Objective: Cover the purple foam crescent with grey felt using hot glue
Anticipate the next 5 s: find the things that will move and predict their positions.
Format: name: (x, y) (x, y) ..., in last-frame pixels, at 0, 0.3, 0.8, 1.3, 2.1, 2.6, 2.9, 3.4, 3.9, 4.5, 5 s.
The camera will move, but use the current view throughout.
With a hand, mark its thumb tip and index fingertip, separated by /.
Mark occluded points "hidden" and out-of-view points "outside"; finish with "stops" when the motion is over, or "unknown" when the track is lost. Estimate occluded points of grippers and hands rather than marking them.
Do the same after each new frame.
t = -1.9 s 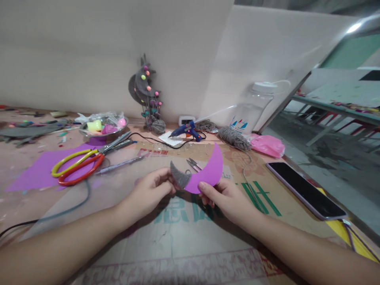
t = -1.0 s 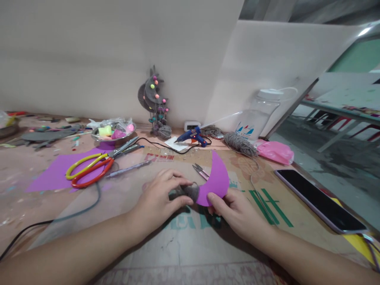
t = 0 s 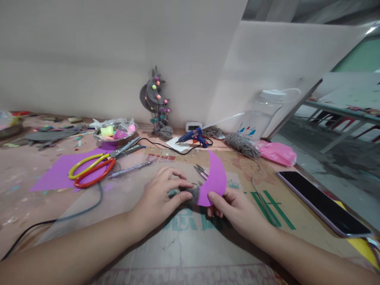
purple foam crescent with grey wrapped tip: (211, 188) (210, 188) (212, 187) (211, 188) (210, 187) (210, 188) (213, 182) (220, 179) (211, 207) (213, 216) (212, 205)
grey yarn strand: hidden hidden hidden hidden hidden hidden hidden hidden (199, 186) (201, 197) (199, 189)
left hand: (190, 192)/(194, 188) (188, 190)/(192, 190) (194, 204)/(193, 188) (192, 201)/(192, 190) (189, 193)/(193, 191) (189, 193)/(186, 195) (181, 187)/(183, 193) (181, 180)/(180, 184) (185, 184)/(183, 197) (188, 189)/(179, 204) (186, 185)/(180, 200)
right hand: (206, 193)/(209, 214) (205, 195)/(209, 216) (208, 191)/(211, 211) (207, 192)/(209, 213) (203, 196)/(207, 216) (203, 197)/(207, 217) (207, 187)/(210, 208) (213, 185)/(212, 201) (208, 205)/(203, 182) (205, 195)/(206, 200) (212, 187)/(205, 183)

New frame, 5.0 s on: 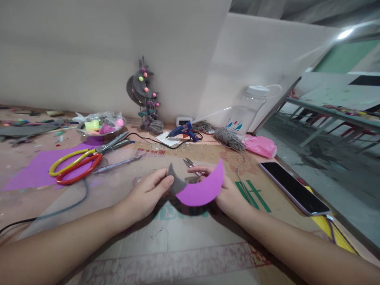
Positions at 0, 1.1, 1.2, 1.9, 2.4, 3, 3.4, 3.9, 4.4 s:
purple foam crescent with grey wrapped tip: (198, 194) (184, 195) (185, 195) (185, 195) (185, 193) (186, 193) (185, 195) stops
blue hot glue gun: (183, 130) (183, 130) (183, 130) (183, 130) (183, 130) (191, 127) (213, 137) (223, 181) (217, 187)
grey yarn strand: (187, 180) (200, 175) (204, 170) (191, 178) (193, 215) stops
left hand: (173, 176)/(168, 191) (172, 169)/(168, 181) (172, 168)/(169, 181) (172, 169)/(168, 180) stops
right hand: (198, 177)/(193, 175) (209, 168)/(209, 176) (213, 164)/(211, 168) (194, 176)/(196, 184) (206, 142)/(203, 135) (188, 133)/(190, 132) (203, 147)/(201, 150) (211, 188)/(209, 188) (205, 195)/(215, 196)

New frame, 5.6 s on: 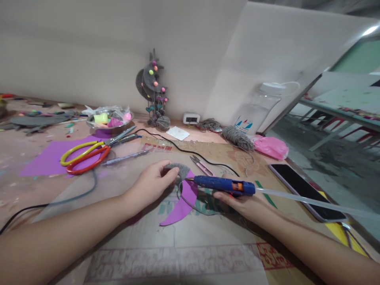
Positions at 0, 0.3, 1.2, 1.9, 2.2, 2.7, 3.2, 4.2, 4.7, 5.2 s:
purple foam crescent with grey wrapped tip: (188, 194) (188, 194) (189, 195) (189, 196) (191, 197) (191, 196) (192, 195) (191, 200) (188, 201) (189, 211)
blue hot glue gun: (226, 186) (227, 185) (230, 182) (243, 161) (213, 131) (192, 128) stops
grey yarn strand: (201, 212) (201, 212) (201, 212) (201, 212) (201, 212) (201, 212) (201, 212) (198, 186) (196, 186) (199, 184)
left hand: (179, 169)/(174, 178) (179, 169)/(174, 178) (180, 170)/(175, 180) (180, 170)/(177, 178) (180, 171)/(176, 179) (182, 172)/(176, 179) (180, 171)/(175, 179) (181, 176)/(178, 183) (179, 175)/(175, 181) (181, 182)/(176, 189)
right hand: (213, 192)/(222, 195) (213, 190)/(223, 194) (216, 187)/(217, 186) (231, 166)/(226, 180) (207, 138)/(209, 141) (188, 133)/(193, 133) (208, 138)/(210, 133) (201, 188)/(200, 189) (203, 184)/(203, 188) (203, 180)/(203, 183)

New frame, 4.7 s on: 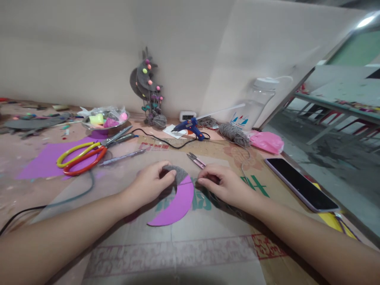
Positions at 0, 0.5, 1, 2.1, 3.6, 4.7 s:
purple foam crescent with grey wrapped tip: (184, 196) (186, 206) (188, 211) (187, 198) (190, 212) (186, 206)
grey yarn strand: (192, 182) (195, 180) (196, 180) (197, 172) (192, 182) (209, 188)
left hand: (176, 172)/(172, 178) (177, 179)/(173, 185) (180, 180)/(177, 186) (181, 173)/(177, 177) (184, 184)/(178, 192) (185, 180)/(180, 187)
right hand: (199, 180)/(200, 184) (200, 176)/(199, 178) (200, 174)/(198, 179) (194, 185)/(200, 194) (196, 180)/(193, 183) (205, 159)/(199, 149)

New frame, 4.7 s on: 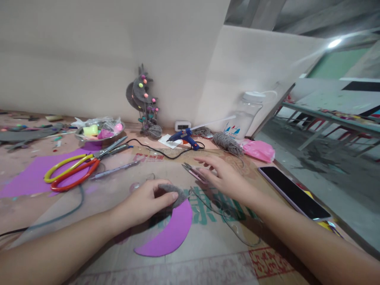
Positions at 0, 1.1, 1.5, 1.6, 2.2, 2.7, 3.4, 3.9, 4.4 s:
purple foam crescent with grey wrapped tip: (180, 222) (178, 214) (178, 214) (177, 215) (177, 216) (176, 217) (173, 224) (172, 222) (174, 220)
small pink thread snips: (195, 173) (192, 188) (190, 188) (190, 189) (189, 190) (192, 186) (187, 193) (187, 192) (189, 190)
left hand: (179, 194)/(174, 201) (175, 190)/(169, 195) (175, 190)/(170, 196) (175, 190)/(169, 196) (175, 190)/(170, 196) (174, 189)/(167, 196) (173, 193)/(169, 200) stops
right hand: (199, 170)/(193, 160) (197, 189)/(187, 180) (195, 189)/(187, 186) (195, 190)/(186, 185) (193, 190)/(185, 189) (196, 185)/(187, 181) (193, 194)/(185, 186) (194, 193)/(185, 188) (196, 192)/(187, 183)

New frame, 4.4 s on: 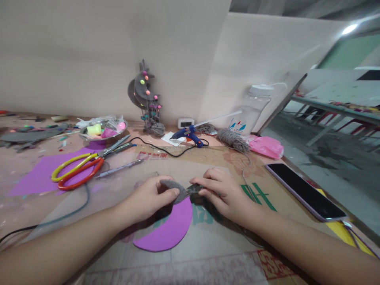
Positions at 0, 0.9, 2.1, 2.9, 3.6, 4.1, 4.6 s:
purple foam crescent with grey wrapped tip: (179, 219) (185, 216) (185, 216) (195, 208) (201, 213) (200, 207) (200, 200)
small pink thread snips: (194, 189) (203, 165) stops
grey yarn strand: hidden (195, 189) (197, 188) (192, 179) (193, 182) (218, 208) (218, 208)
right hand: (201, 191)/(191, 182) (197, 183)/(188, 170) (198, 179)/(193, 171) (194, 189)/(200, 201) (191, 184)/(194, 192) unknown

